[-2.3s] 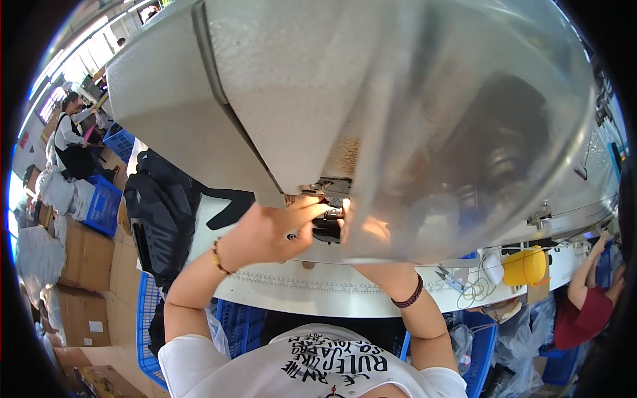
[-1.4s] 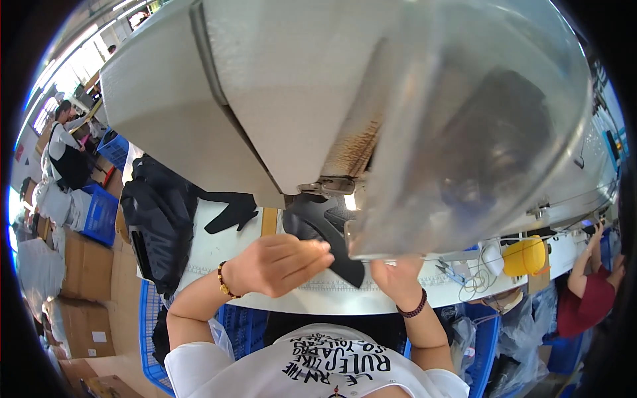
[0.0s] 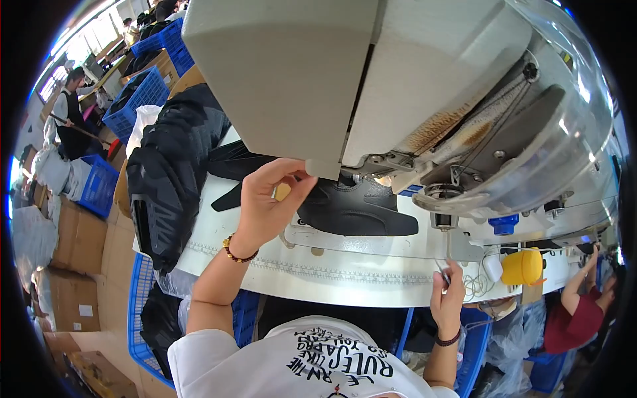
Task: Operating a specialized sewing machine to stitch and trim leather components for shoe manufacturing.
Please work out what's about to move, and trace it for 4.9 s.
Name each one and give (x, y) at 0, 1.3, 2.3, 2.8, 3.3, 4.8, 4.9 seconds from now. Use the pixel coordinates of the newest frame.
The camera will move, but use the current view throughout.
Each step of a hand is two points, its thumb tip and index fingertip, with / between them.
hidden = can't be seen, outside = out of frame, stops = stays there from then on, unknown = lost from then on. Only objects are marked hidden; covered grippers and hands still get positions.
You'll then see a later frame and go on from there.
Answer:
metal thread snips: (444, 276) hidden hidden (403, 251) (399, 277) (400, 249) (369, 253)
left hand: (310, 181)/(313, 170) (333, 192)/(330, 170) (332, 190)/(330, 166) (359, 200)/(353, 185) (373, 189)/(365, 187) (276, 204)/(269, 180) (277, 224)/(273, 186)
right hand: (443, 275)/(445, 265) (380, 201)/(387, 185) (385, 201)/(379, 184) (371, 241)/(388, 222) (364, 254)/(378, 249) (352, 215)/(353, 213) (325, 233)/(322, 234)

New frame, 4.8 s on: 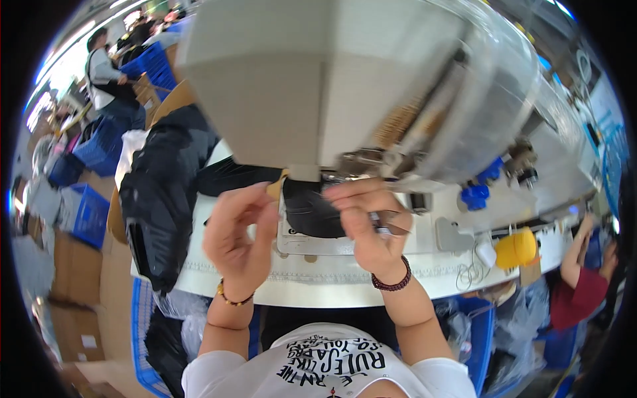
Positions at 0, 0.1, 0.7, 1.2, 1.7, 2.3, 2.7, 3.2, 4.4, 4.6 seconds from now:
metal thread snips: (382, 223) (349, 243) (381, 311) (405, 259) (374, 226) (365, 219) (366, 224) (369, 229) (366, 234) (372, 270)
left hand: (270, 210)/(262, 187) (273, 225)/(266, 191) (306, 300)/(323, 290) (335, 223)/(345, 213) (325, 204)/(327, 195) (322, 193)/(325, 183) (321, 192)/(324, 182) (322, 192)/(325, 182) (329, 212)/(340, 196) (329, 243)/(347, 224)
right hand: (340, 212)/(341, 209) (318, 234)/(314, 235) (362, 315)/(357, 318) (386, 270)/(392, 250) (346, 222)/(366, 220) (348, 226)/(371, 218) (344, 230)/(375, 227) (344, 231)/(361, 212) (339, 221)/(340, 212) (359, 265)/(354, 246)

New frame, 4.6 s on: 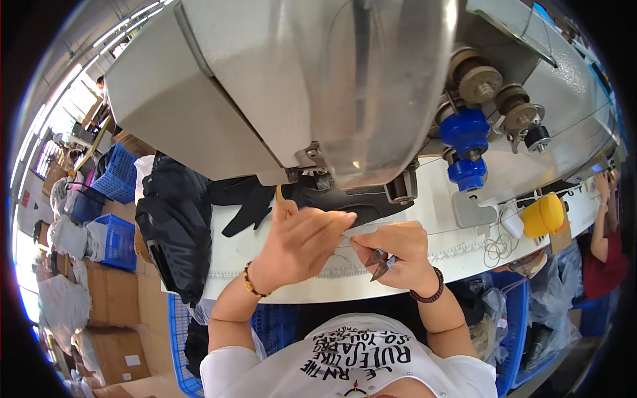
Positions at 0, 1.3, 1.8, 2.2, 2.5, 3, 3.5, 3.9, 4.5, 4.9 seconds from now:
metal thread snips: (381, 263) (368, 218) hidden hidden hidden (390, 231) (400, 204) (390, 214) (379, 192) (376, 190)
left hand: (335, 239)/(348, 218) (321, 180)/(319, 172) (330, 177)/(327, 168) (329, 176)/(327, 167) (329, 176)/(327, 160) (327, 190)/(322, 172) (345, 203)/(336, 178) (348, 209)/(346, 201) (333, 180)/(331, 170) (333, 181)/(330, 173)
right hand: (369, 258)/(358, 240) (349, 207)/(345, 195) (368, 177)/(348, 160) (373, 175)/(359, 160) (364, 183)/(359, 163) (376, 236)/(365, 220) (376, 199)/(372, 190) (381, 211)/(356, 191) (368, 185)/(365, 171) (366, 181)/(356, 162)

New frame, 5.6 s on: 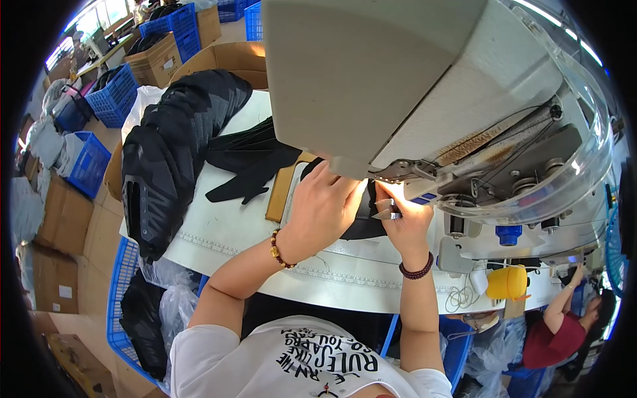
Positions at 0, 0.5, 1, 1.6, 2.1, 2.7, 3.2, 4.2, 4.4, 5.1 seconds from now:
metal thread snips: (388, 210) (387, 209) (388, 210) (387, 211) (388, 211) (388, 212) (383, 208) (396, 305) stops
left hand: (356, 184)/(361, 172) (354, 185)/(361, 173) (353, 186)/(362, 173) (354, 187)/(363, 173) (353, 187)/(363, 173) (354, 189)/(364, 173) (354, 188)/(363, 175) (337, 187)/(332, 181) (342, 187)/(338, 169) (320, 216)/(356, 200)
right hand: (379, 199)/(378, 179) (382, 199)/(378, 180) (382, 200)/(379, 181) (385, 197)/(379, 178) (385, 197)/(379, 180) (385, 198)/(381, 181) (380, 201)/(377, 178) (412, 231)/(423, 214) (412, 213)/(412, 205) (360, 242)/(368, 239)

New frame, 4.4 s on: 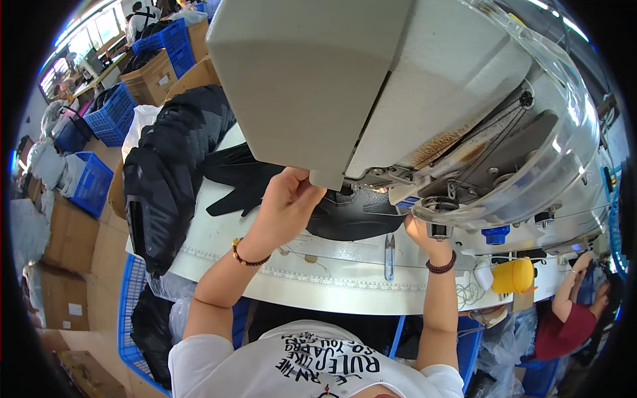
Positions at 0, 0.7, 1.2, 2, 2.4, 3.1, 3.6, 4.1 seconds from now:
black leather shoe upper piece: (352, 215) (355, 229) (350, 223) (342, 223) (343, 220) (340, 222) stops
left hand: (331, 195)/(326, 177) (314, 224)/(348, 205) (305, 206)/(335, 192) (292, 199)/(336, 193) (293, 200)/(339, 192) (295, 193)/(335, 190) (293, 190)/(334, 188) (299, 180)/(315, 177)
right hand: (408, 214)/(407, 205) (354, 247)/(361, 243) (360, 217)/(358, 205) (350, 221)/(353, 211) (354, 219)/(354, 211) (349, 223)/(350, 211) (351, 218)/(353, 208) (349, 217)/(352, 205)

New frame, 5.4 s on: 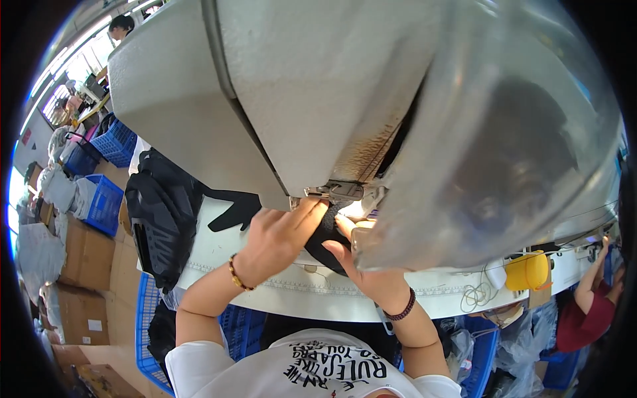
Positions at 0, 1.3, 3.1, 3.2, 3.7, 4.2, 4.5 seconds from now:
black leather shoe upper piece: (326, 241) (338, 237) (342, 236) (348, 234) (339, 228) (338, 220) (328, 227)
left hand: (302, 230)/(321, 208) (317, 240)/(331, 218) (324, 223)/(332, 216) (326, 219)/(327, 218) (331, 247)/(324, 226) (338, 248)/(347, 237) (266, 233)/(266, 218)
right hand: (328, 246)/(339, 225) (360, 239)/(359, 226) (376, 216)/(378, 208) (380, 217)/(383, 206) (377, 240)/(373, 228) (350, 272)/(344, 264) (391, 239)/(397, 219)

